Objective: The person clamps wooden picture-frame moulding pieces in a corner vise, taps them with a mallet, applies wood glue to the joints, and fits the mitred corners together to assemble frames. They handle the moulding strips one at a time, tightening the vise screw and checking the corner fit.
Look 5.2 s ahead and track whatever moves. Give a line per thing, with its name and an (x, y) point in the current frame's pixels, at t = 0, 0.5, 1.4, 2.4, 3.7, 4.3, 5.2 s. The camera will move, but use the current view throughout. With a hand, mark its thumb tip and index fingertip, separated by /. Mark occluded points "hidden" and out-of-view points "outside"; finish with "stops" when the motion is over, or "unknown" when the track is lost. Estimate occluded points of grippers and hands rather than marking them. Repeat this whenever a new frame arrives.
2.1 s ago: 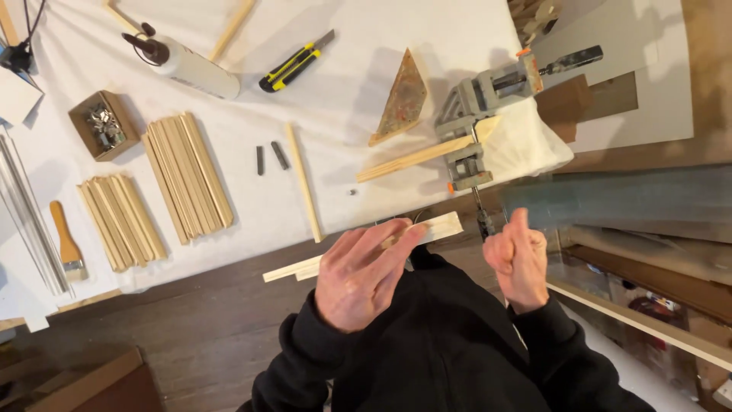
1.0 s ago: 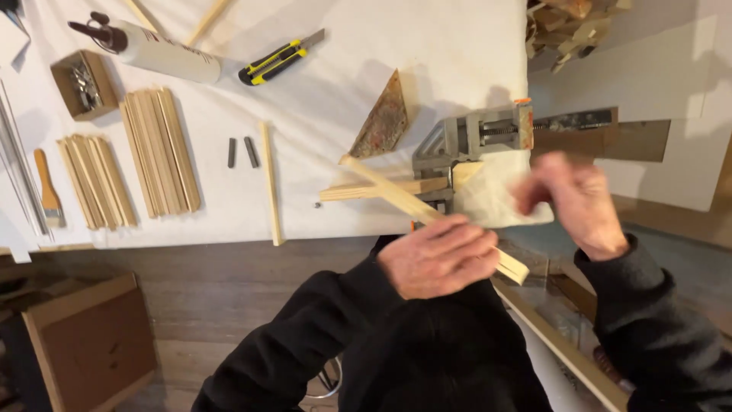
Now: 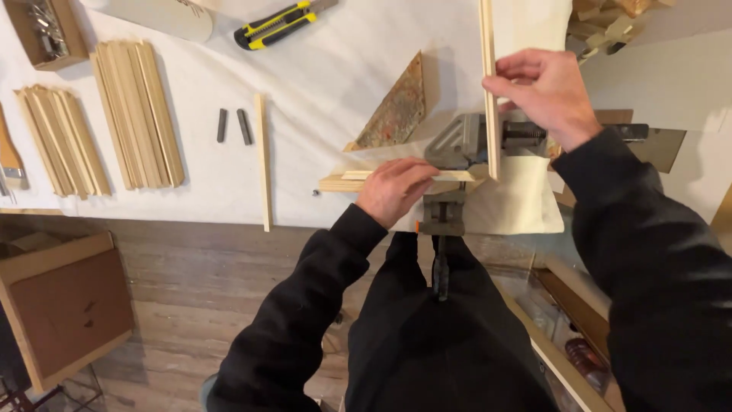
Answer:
rusty triangular plate: (396, 110) (396, 110) (409, 109) (465, 132) (453, 138) stops
left hand: (431, 184)/(438, 171) (431, 185)/(428, 174) (392, 113)/(397, 88) (447, 136)/(457, 104) (359, 197)/(378, 182) (401, 202)/(430, 188) (417, 199)/(433, 189)
right hand: (491, 84)/(496, 70) (489, 75)/(499, 59) (486, 79)/(497, 61) (496, 75)/(499, 58) (427, 282)/(450, 260) (419, 287)/(446, 276) (423, 291)/(445, 280)

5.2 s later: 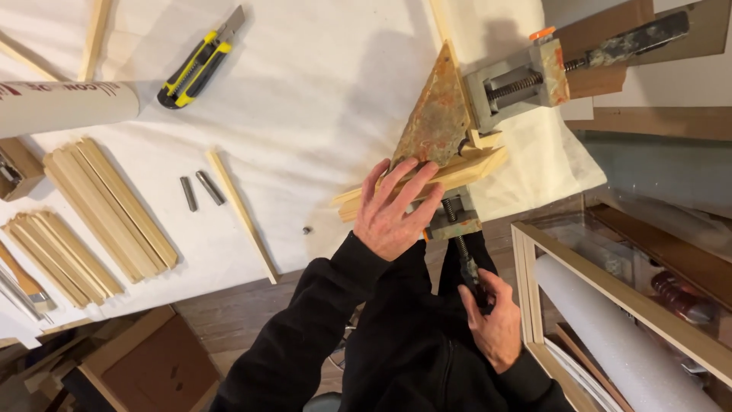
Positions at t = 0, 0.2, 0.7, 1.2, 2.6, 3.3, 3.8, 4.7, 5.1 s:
long wooden moulding strip: (450, 49) (450, 49) (450, 49) (450, 49) (450, 49) (450, 49) (450, 49) (462, 32) (454, 42)
dark vise screw handle: (474, 284) (474, 285) (476, 283) (473, 281) (468, 282) (467, 270) stops
left hand: (424, 202)/(437, 186) (425, 201)/(437, 186) (429, 200)/(439, 186) (429, 200)/(439, 185) (428, 199)/(437, 185) (427, 200)/(436, 185) (478, 192)/(480, 154) (486, 176)/(488, 137) (483, 177)/(484, 132)
right hand: (465, 290)/(487, 270) (482, 278)/(468, 274) (476, 285)/(476, 273) (481, 282)/(475, 272) (478, 273)/(453, 268) (447, 269)/(460, 280) (502, 41)/(511, 19) outside (624, 72)/(623, 26)

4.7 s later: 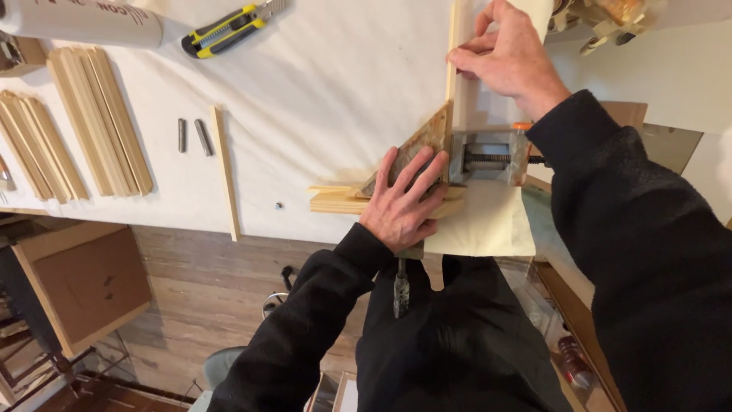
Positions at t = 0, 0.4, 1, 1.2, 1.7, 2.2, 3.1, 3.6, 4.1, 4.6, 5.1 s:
long wooden moulding strip: (452, 89) (440, 98) stops
dark vise screw handle: (573, 167) (573, 167) (580, 163) (571, 164) (569, 161) (568, 159) (570, 161) (564, 159) (555, 173) stops
right hand: (456, 50)/(477, 33) (566, 176)/(576, 138) (575, 176)/(588, 153) (581, 164)/(584, 150) (571, 174)/(575, 146) (573, 155)/(586, 170) (554, 162)/(570, 161) (553, 157)/(559, 149) (527, 199)/(562, 183) (396, 284)/(383, 305) (388, 295)/(395, 287)

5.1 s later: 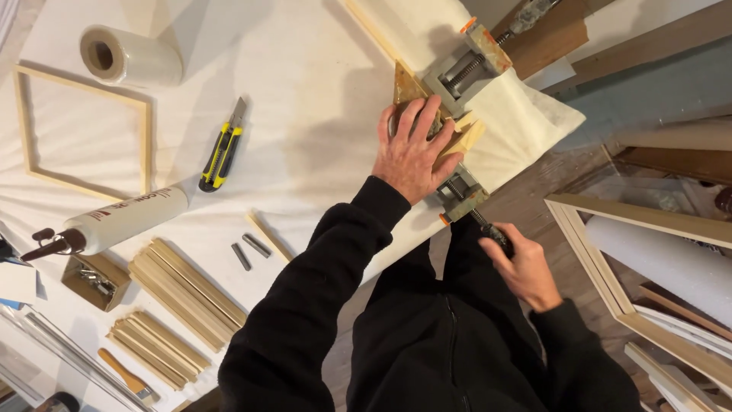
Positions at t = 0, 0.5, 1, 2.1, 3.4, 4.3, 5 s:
short wooden moulding strip: (423, 162) (423, 162) (407, 174) (406, 179) stops
left hand: (458, 157)/(448, 125) (455, 157)/(447, 125) (367, 197)/(370, 184) (374, 199)/(378, 191) (363, 205)/(372, 194) (367, 205)/(374, 193) (369, 204)/(376, 191)
right hand: (488, 241)/(490, 233) (460, 232)/(492, 187) (450, 170)/(454, 140) (453, 166)/(445, 152) (451, 169)/(445, 152) stops

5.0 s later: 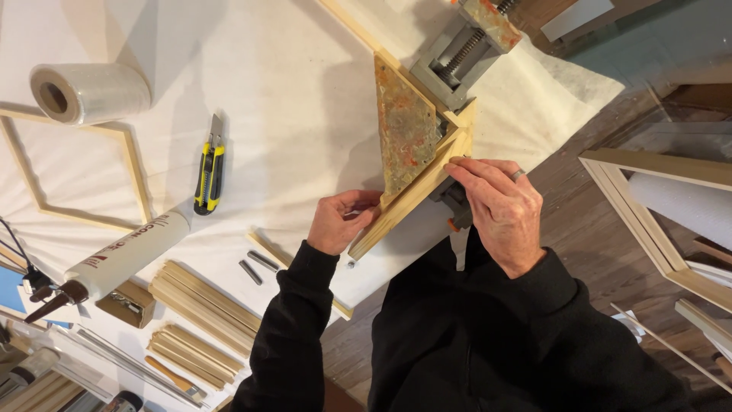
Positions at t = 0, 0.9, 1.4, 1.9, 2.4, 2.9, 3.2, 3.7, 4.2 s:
dark vise screw handle: hidden (555, 245) (555, 245) (555, 245) (555, 245) (555, 245) (555, 245) (529, 251) (526, 252)
right hand: (461, 182)/(451, 165) (469, 147)/(485, 122) (508, 116)/(523, 101) (482, 158)/(496, 113) (482, 139)/(502, 95) (522, 133)/(532, 118) (551, 205)/(546, 211) (516, 255)/(522, 228) (533, 235)/(502, 251)

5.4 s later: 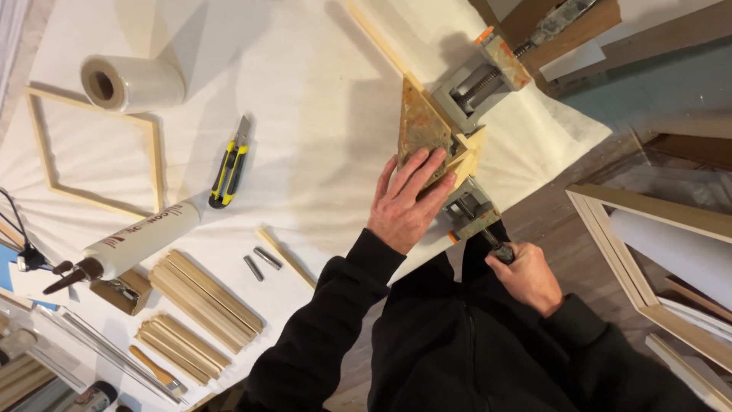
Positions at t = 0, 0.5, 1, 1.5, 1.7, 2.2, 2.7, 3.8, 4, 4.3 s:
short wooden moulding strip: (424, 188) (400, 184) stops
small metal V-nail: (348, 268) (348, 268) (348, 268) (389, 310) (395, 371) outside outside outside outside outside
left hand: (442, 193)/(450, 173) (406, 241)/(394, 221) (331, 273)/(323, 261) (379, 327)/(372, 314) (389, 391)/(383, 374) outside outside outside outside outside
right hand: (490, 256)/(498, 257) (498, 265)/(505, 236) (504, 270)/(503, 258) (419, 342)/(408, 329) (395, 396)/(378, 386) outside outside outside outside outside

